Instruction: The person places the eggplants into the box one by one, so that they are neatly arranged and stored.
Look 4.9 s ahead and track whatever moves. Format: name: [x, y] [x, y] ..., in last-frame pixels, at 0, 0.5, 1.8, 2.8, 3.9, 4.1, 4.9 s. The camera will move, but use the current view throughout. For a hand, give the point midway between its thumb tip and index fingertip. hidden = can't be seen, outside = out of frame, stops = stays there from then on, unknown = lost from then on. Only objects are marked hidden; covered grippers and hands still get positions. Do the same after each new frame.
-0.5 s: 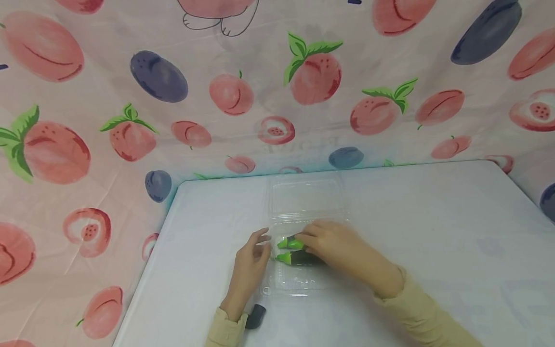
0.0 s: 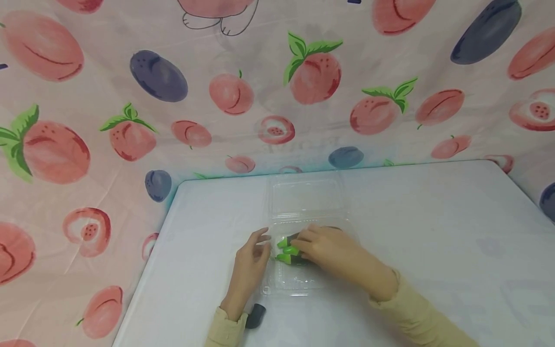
dark purple eggplant with green stem: [322, 254] [318, 260] [316, 273] stops
right hand: [300, 251] [296, 259] [293, 276] [293, 278] [298, 275] [299, 270] [316, 244]

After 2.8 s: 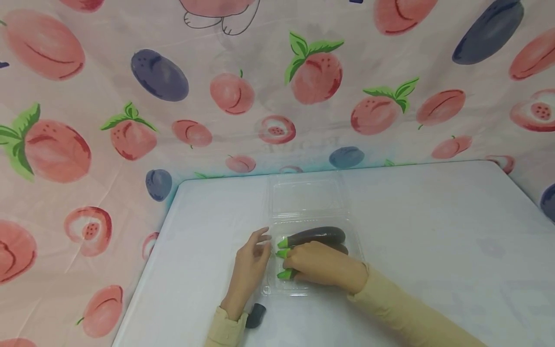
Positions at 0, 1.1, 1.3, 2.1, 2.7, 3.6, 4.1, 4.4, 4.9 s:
left hand: [272, 235] [272, 235] [270, 235] [260, 224] [261, 218] [265, 214] stops
right hand: [293, 277] [298, 275] [299, 270] [317, 244] [329, 225] [343, 204] stops

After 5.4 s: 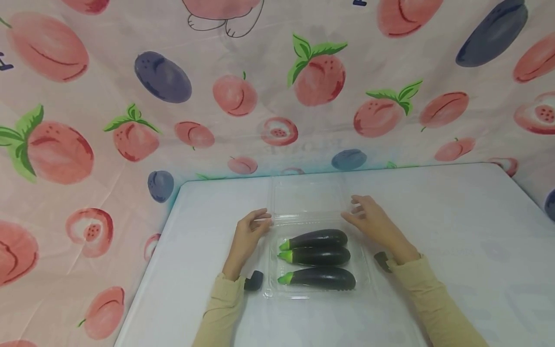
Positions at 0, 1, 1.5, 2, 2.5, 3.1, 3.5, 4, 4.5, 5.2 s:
clear plastic clamshell box: [314, 238] [314, 232] [314, 230] [314, 230] [315, 232] [315, 236] [315, 238] [316, 247] [316, 251] [317, 253]
right hand: [348, 205] [352, 200] [352, 200] [353, 202] [353, 205] [355, 209] [357, 210] [357, 213] [360, 217] [363, 221]

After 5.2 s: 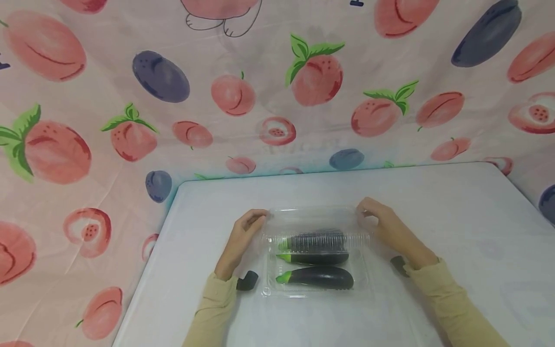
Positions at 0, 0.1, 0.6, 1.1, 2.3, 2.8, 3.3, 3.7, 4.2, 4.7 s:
left hand: [269, 215] [269, 216] [270, 220] [271, 223] [271, 224] [272, 225] [269, 222] [267, 230] [266, 251] [268, 263]
right hand: [361, 219] [361, 220] [362, 222] [362, 228] [363, 235] [365, 241] stops

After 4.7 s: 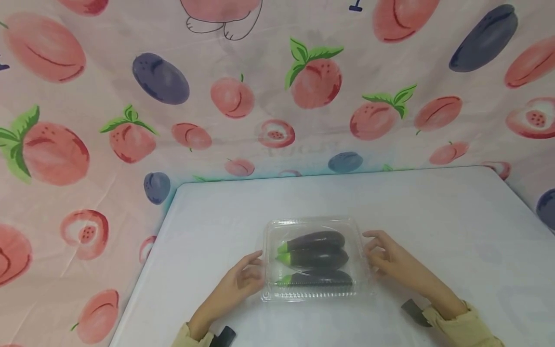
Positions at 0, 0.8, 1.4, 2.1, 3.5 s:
left hand: [266, 265] [268, 279] stops
right hand: [365, 244] [365, 243] [366, 252] [369, 266] unknown

